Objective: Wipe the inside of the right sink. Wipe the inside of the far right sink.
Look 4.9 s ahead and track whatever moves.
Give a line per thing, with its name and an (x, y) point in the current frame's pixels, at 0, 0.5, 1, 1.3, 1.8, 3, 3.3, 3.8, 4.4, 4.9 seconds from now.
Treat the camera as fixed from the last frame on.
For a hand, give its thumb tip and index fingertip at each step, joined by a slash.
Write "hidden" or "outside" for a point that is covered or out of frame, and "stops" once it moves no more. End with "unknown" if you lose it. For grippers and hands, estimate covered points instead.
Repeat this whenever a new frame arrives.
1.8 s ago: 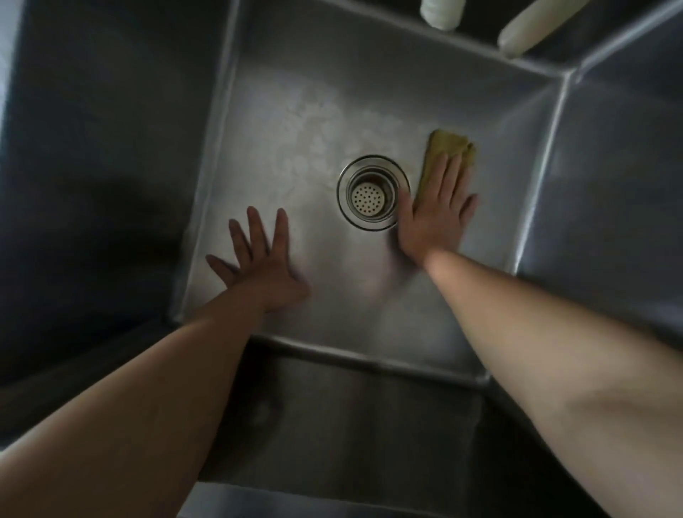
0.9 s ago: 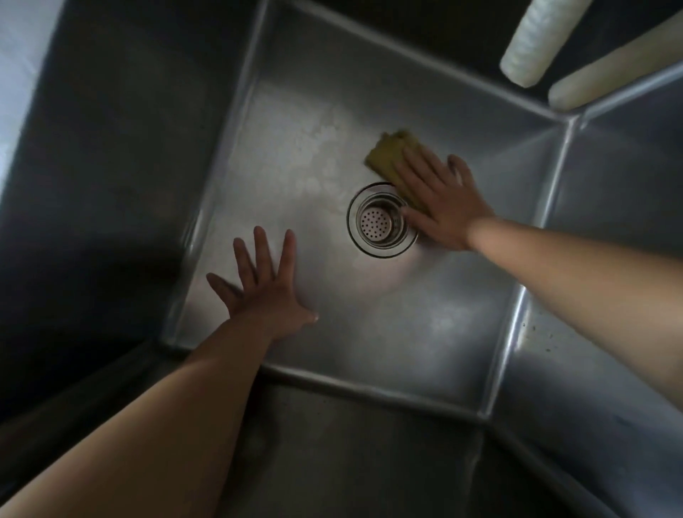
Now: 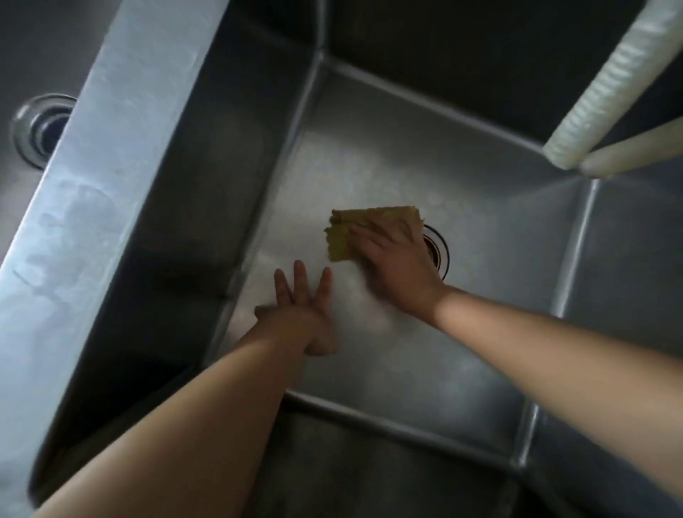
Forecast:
yellow cleaning cloth: (366, 229) (344, 323) (375, 420) (334, 274) (264, 255) hidden hidden hidden hidden outside
left hand: (332, 343)/(327, 268) (284, 419)/(303, 351) outside/(63, 434) (87, 501)/(14, 409) (90, 500)/(9, 412) unknown
right hand: (376, 267)/(352, 235) (347, 372)/(316, 344) (382, 416)/(353, 409) (343, 265)/(330, 245) (260, 277)/(258, 233) unknown

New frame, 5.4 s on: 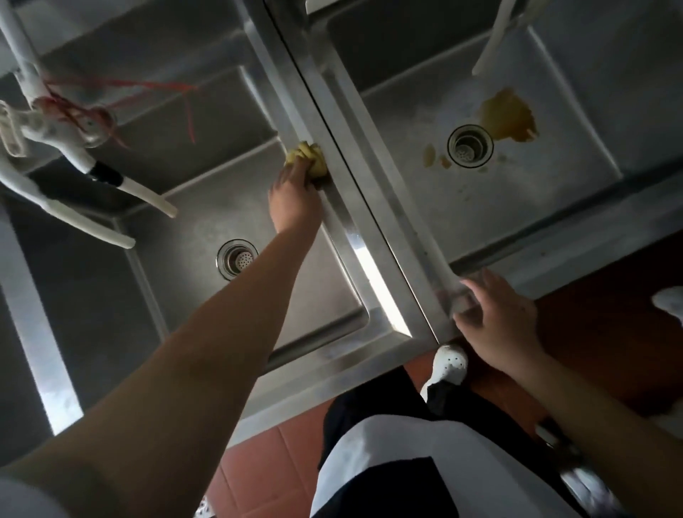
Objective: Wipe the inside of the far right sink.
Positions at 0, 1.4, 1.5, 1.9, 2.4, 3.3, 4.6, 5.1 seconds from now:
yellow cleaning cloth: (306, 161) (455, 197) (444, 132) (409, 182) (517, 283) outside (647, 120) (538, 145)
left hand: (297, 189)/(309, 163) (423, 204)/(434, 176) (413, 168)/(417, 137) (418, 220)/(423, 201) (490, 300)/(478, 266) outside (612, 135)/(617, 111) (524, 169)/(516, 162)
right hand: (458, 316)/(462, 282) (623, 270)/(604, 234) (626, 255)/(608, 220) (638, 229)/(616, 206) outside/(655, 207) outside (652, 131)/(632, 127) (549, 143)/(547, 135)

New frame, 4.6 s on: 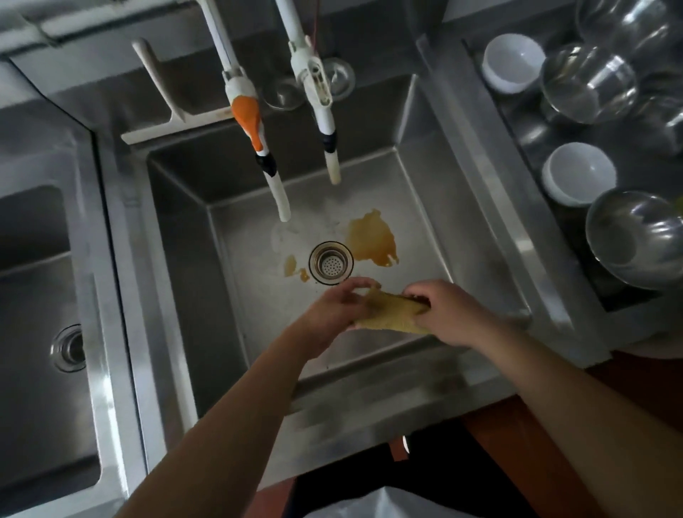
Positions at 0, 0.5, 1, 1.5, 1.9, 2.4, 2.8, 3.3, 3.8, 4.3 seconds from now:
yellow cleaning cloth: (392, 312) (329, 301) (291, 257) (269, 200) (258, 198) (256, 209) (255, 254) (276, 332) (206, 217) (230, 303)
left hand: (376, 313)/(382, 290) (327, 317)/(330, 305) (293, 251)/(296, 249) (288, 227)/(277, 213) (217, 256)/(209, 220) (197, 310)/(159, 278) (192, 311)/(157, 276) (192, 316)/(158, 278) (188, 318)/(157, 277) (194, 319)/(159, 277)
right hand: (413, 317)/(397, 308) (355, 295)/(344, 290) (341, 274)/(341, 262) (351, 295)/(355, 284) (334, 272)/(331, 252) (282, 220)/(276, 198) (288, 263)/(281, 253) (319, 328)/(307, 326) (235, 228)/(228, 206) (263, 339)/(250, 331)

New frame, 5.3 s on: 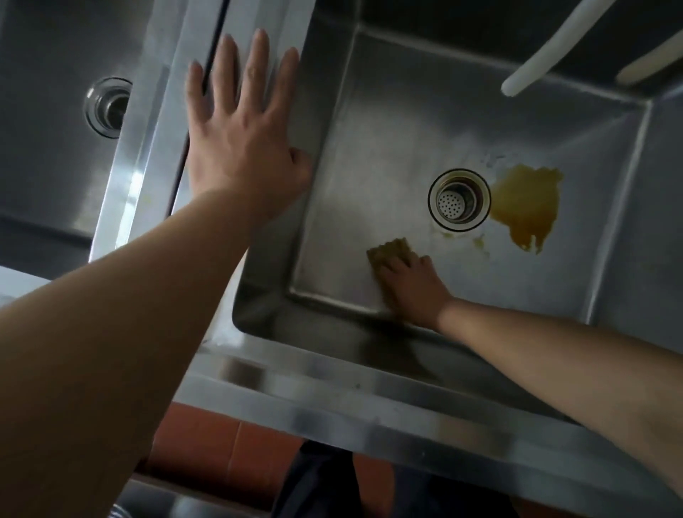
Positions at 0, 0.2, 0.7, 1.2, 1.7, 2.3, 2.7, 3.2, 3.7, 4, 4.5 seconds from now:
yellow cleaning cloth: (391, 258) (352, 262) (434, 247) (455, 219) (537, 331) (518, 318) (511, 253) (473, 255) (441, 230) (461, 188) (635, 275)
left hand: (293, 149)/(286, 48) (291, 147)/(283, 48) (343, 204)/(367, 131) (362, 289)/(359, 271) (414, 283)/(407, 275) (382, 286)/(384, 230) (379, 288)/(384, 231) (377, 278)/(383, 231) (373, 266)/(381, 229) (374, 265)/(381, 226) (412, 260)/(414, 215)
right hand: (388, 292)/(375, 264) (349, 289)/(336, 274) (450, 268)/(421, 251) (440, 247)/(430, 224) (503, 337)/(495, 327) (464, 320)/(477, 308) (489, 270)/(482, 261) (429, 286)/(432, 276) (424, 265)/(408, 243) (442, 229)/(432, 207) (574, 285)/(573, 277)

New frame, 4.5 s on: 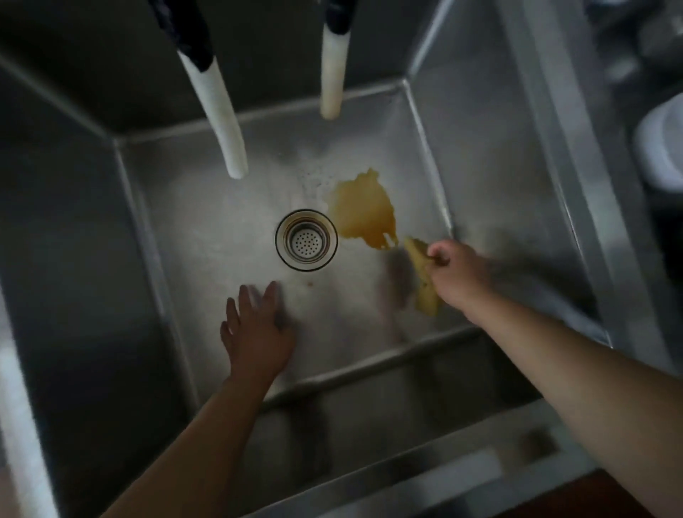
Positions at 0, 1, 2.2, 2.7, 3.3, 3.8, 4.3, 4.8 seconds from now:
yellow cleaning cloth: (424, 276) (329, 245) (302, 254) (395, 260) (424, 200) (383, 196) (325, 217) (321, 247)
left hand: (290, 322)/(270, 281) (281, 319)/(254, 286) (248, 349)/(233, 305) (266, 338)/(248, 297) (272, 297)/(247, 267) stops
right hand: (428, 266)/(424, 260) (322, 252)/(309, 245) (311, 266)/(288, 244) (404, 248)/(396, 231) (396, 222)/(415, 190) (344, 226)/(371, 192) (285, 255)/(312, 218) (317, 280)/(316, 235)

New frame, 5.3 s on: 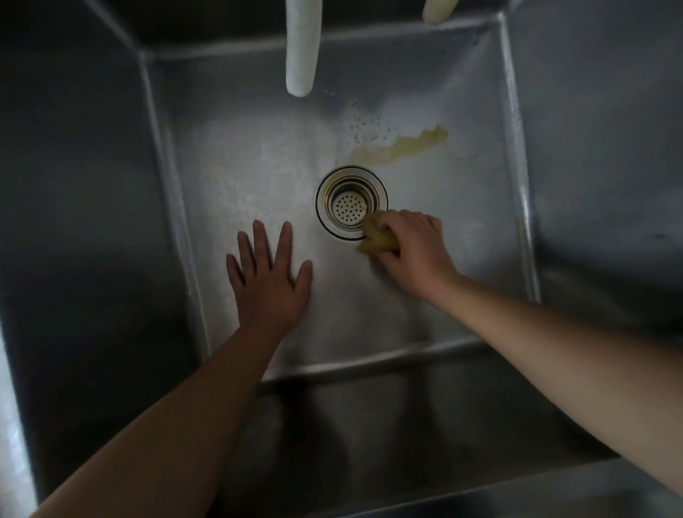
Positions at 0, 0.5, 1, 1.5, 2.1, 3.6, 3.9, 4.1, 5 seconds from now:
yellow cleaning cloth: (378, 234) (461, 153) (466, 127) (349, 156) (390, 186) (361, 213) (359, 213) (366, 211) (455, 216)
right hand: (373, 247)/(379, 225) (463, 142)/(457, 106) (460, 141)/(468, 113) (373, 182)/(341, 160) (381, 190)/(387, 183) (383, 232)/(364, 215) (376, 228)/(363, 222) (374, 233)/(367, 230) (484, 193)/(492, 181)

